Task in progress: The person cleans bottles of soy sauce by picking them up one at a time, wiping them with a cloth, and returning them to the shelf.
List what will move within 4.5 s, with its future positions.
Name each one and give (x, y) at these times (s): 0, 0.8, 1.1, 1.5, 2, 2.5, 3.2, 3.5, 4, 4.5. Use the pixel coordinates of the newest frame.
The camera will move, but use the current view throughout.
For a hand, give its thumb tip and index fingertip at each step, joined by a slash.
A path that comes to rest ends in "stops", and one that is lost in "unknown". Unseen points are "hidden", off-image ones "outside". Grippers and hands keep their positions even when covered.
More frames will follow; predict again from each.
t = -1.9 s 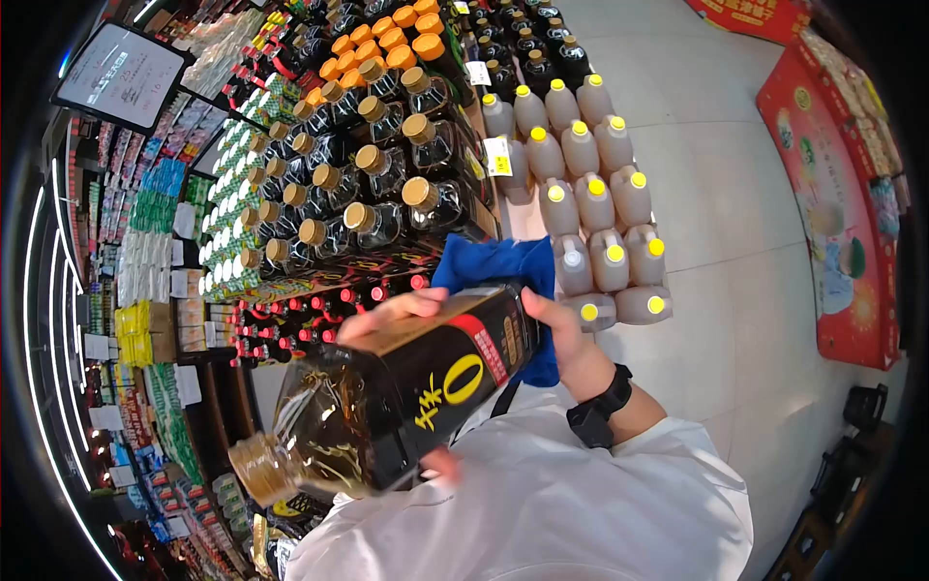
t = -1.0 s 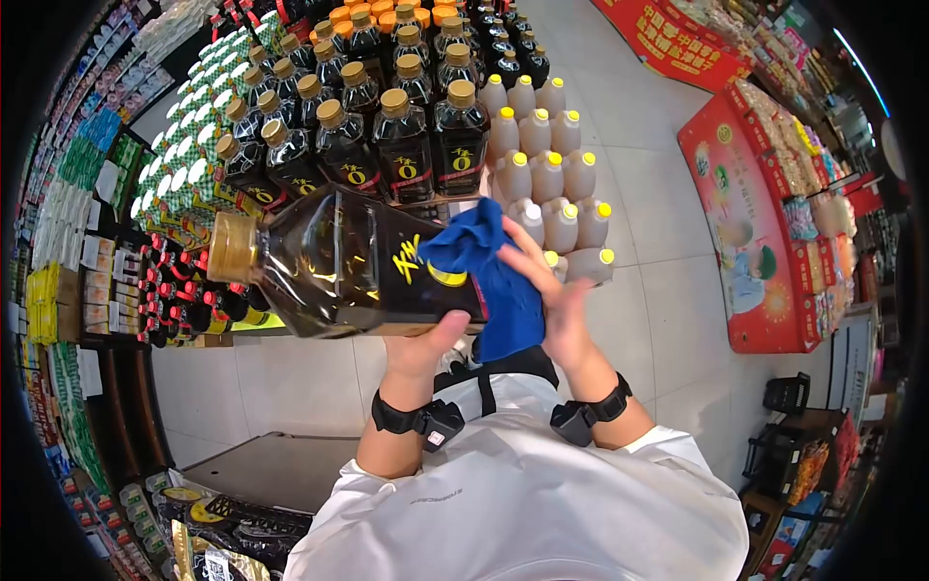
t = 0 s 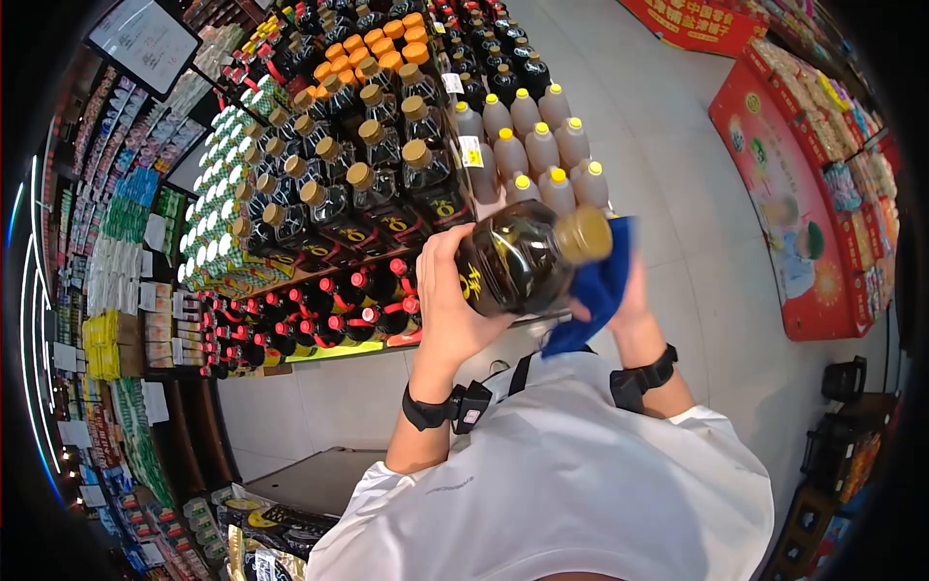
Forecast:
blue cloth: (602, 288) (633, 188) (622, 210) (582, 277) (554, 280) (501, 275) (575, 302) (584, 316) (583, 318) (602, 280)
gold-capped soy sauce bottle: (523, 259) (614, 242) (584, 211) (508, 217) (474, 297) (306, 204) (258, 81) (292, 87) (341, 119) (343, 120)
left hand: (509, 298)/(469, 227) (623, 305)/(588, 231) (606, 275)/(556, 204) (582, 263)/(554, 225) (488, 375)/(402, 239) (301, 171)/(287, 176) (241, 22)/(231, 35) (280, 36)/(273, 44) (338, 97)/(327, 102) (338, 95)/(327, 76)
right hand: (623, 232)/(576, 227) (618, 232)/(614, 184) (612, 225)/(597, 161) (569, 231)/(527, 249) (546, 239)/(508, 242) (487, 231)/(476, 236) (592, 270)/(591, 264) (608, 287)/(602, 281) (609, 289)/(600, 283) (655, 276)/(606, 250)

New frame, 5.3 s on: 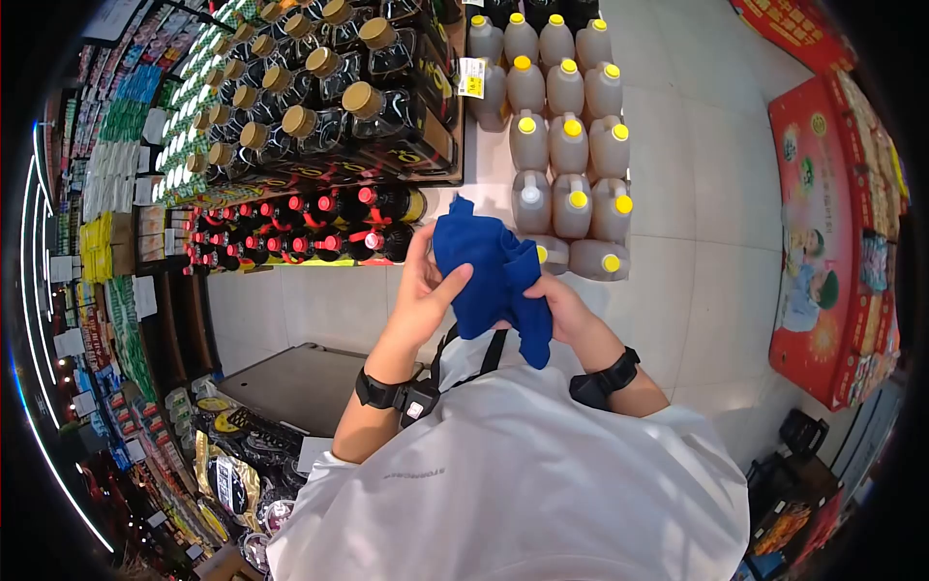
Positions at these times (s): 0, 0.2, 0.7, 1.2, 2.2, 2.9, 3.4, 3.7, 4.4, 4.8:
blue cloth: (491, 276) (473, 282) (400, 269) (350, 286) (500, 291) (505, 323) (450, 272) (510, 287) (495, 285) (505, 306)
gold-capped soy sauce bottle: (310, 9) (310, 9) (310, 9) (310, 9) (310, 9) (310, 9) (310, 9) (310, 9) (316, 5) outside
left hand: (472, 270)/(453, 222) (452, 274)/(434, 220) (368, 281)/(362, 240) (324, 236)/(340, 217) (455, 310)/(459, 273) (500, 310)/(507, 297) (345, 202)/(345, 164) outside outside outside
right hand: (528, 291)/(494, 265) (508, 285)/(490, 262) (441, 291)/(444, 262) (358, 300)/(367, 261) (511, 316)/(525, 279) (502, 339)/(505, 309) (472, 259)/(458, 255) (504, 271)/(509, 272) (531, 302)/(532, 282) (538, 317)/(537, 291)

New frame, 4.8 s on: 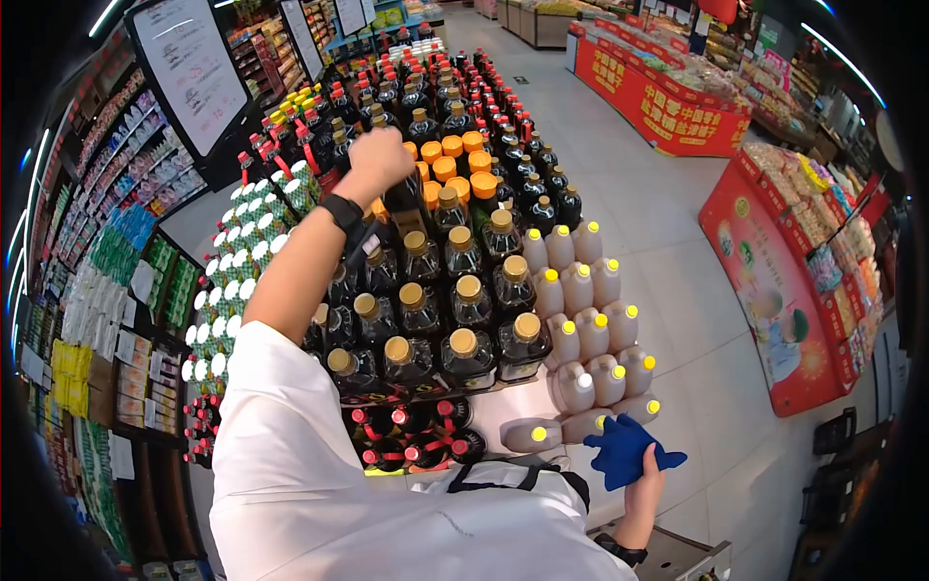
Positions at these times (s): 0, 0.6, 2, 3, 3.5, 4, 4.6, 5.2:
blue cloth: (626, 450) (566, 365) (679, 449) (606, 436) (554, 436) (550, 482) (584, 471) (558, 500)
gold-capped soy sauce bottle: (401, 192) (384, 206) (613, 467) (536, 476) (439, 477) (412, 484) (481, 458) (510, 466)
left hand: (402, 149)/(389, 151) (264, 13)/(242, 62) (649, 485)/(631, 456) (589, 486)/(552, 454) (489, 522)/(457, 456) (462, 532)/(447, 468) (516, 515)/(489, 468) (537, 512)/(476, 459)
right hand: (656, 443)/(640, 433) (605, 360)/(570, 330) (682, 519)/(681, 455) (609, 439)/(572, 436) (533, 483)/(524, 455) (539, 464)/(493, 458) (555, 474)/(549, 447) (521, 517)/(524, 440)

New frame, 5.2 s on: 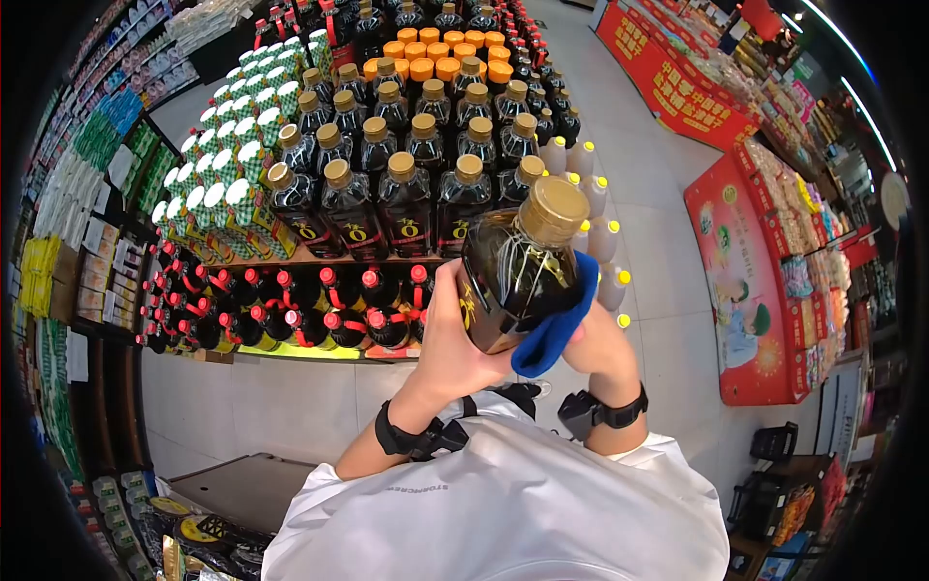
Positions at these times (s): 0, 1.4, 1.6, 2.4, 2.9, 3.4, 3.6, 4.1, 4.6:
blue cloth: (563, 322) (467, 332) (499, 318) (650, 264) (654, 234) (675, 203) (654, 227) (532, 242) (476, 249)
gold-capped soy sauce bottle: (515, 273) (455, 268) (475, 273) (599, 248) (629, 258) (638, 264) (611, 244) (545, 288) (494, 291)
left hand: (538, 340)/(478, 261) (488, 338)/(438, 266) (504, 337)/(469, 270) (625, 305)/(610, 252) (669, 295)/(650, 246) (659, 308)/(641, 256) (636, 290)/(599, 240) (577, 343)/(546, 272) (505, 343)/(460, 293)
right hand: (528, 326)/(527, 258) (453, 334)/(473, 252) (521, 298)/(502, 217) (666, 225)/(619, 209) (675, 197)/(635, 188) (692, 199)/(650, 176) (666, 218)/(624, 192) (573, 251)/(529, 212) (494, 263)/(479, 233)

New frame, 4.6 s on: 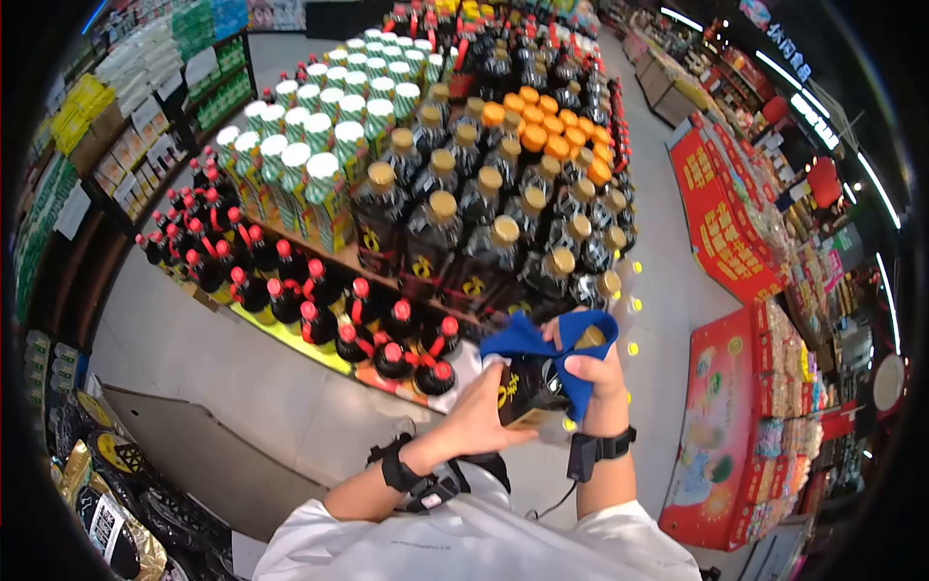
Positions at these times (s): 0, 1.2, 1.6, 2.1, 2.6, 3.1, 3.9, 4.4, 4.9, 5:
blue cloth: (559, 346) (600, 418) (648, 414) (627, 442) (621, 450) (610, 460) (539, 477) (501, 494) (474, 498) (474, 500)
gold-capped soy sauce bottle: (540, 381) (609, 389) (770, 206) (628, 98) (580, 127) (547, 153) stops
left hand: (533, 430)/(508, 370) (659, 360)/(655, 348) (794, 132)/(780, 122) (656, 48)/(635, 38) (607, 89)/(589, 80) (562, 139)/(546, 125) (605, 190)/(604, 170) (335, 384)/(336, 391) (374, 399)/(358, 370) (376, 395)/(358, 369)
right hand: (574, 366)/(565, 332) (628, 378)/(579, 369) (670, 383)/(653, 382) (662, 421)/(643, 415) (656, 432)/(636, 425) (643, 444)/(623, 439) (569, 463)/(553, 458) (520, 476)/(503, 483) (467, 477)/(476, 486) (469, 482)/(478, 491)

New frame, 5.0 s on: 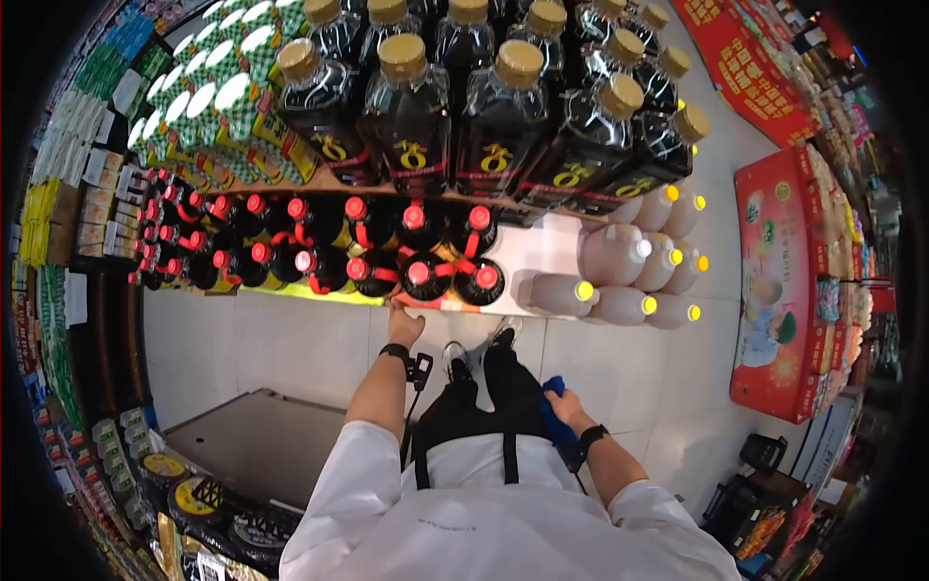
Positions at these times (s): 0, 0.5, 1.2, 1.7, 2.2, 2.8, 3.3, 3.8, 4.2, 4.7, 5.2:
blue cloth: (556, 410) (546, 397) (522, 371) (530, 376) (563, 333) (626, 290) (635, 316) (627, 270) (630, 299) (659, 318) (702, 235)
gold-capped soy sauce bottle: (466, 32) (466, 32) (466, 32) (466, 32) (466, 32) (466, 32) (466, 32) (466, 32) (473, 29) outside hidden
left hand: (420, 318)/(393, 296) (427, 315)/(415, 310) (484, 369)/(492, 359) (505, 408)/(489, 380) (537, 374)/(530, 363) (616, 302)/(608, 273) (648, 295)/(677, 267) outside (512, 18)/(471, 9) outside unknown
right hand: (546, 391)/(558, 397) (540, 377)/(555, 379) (531, 378)/(525, 348) (520, 402)/(534, 340) (557, 378)/(593, 276) (622, 302)/(637, 224) (637, 336)/(596, 315) (678, 238)/(604, 233) (698, 300)/(634, 252) (715, 336)/(674, 283) (759, 223)/(699, 168)

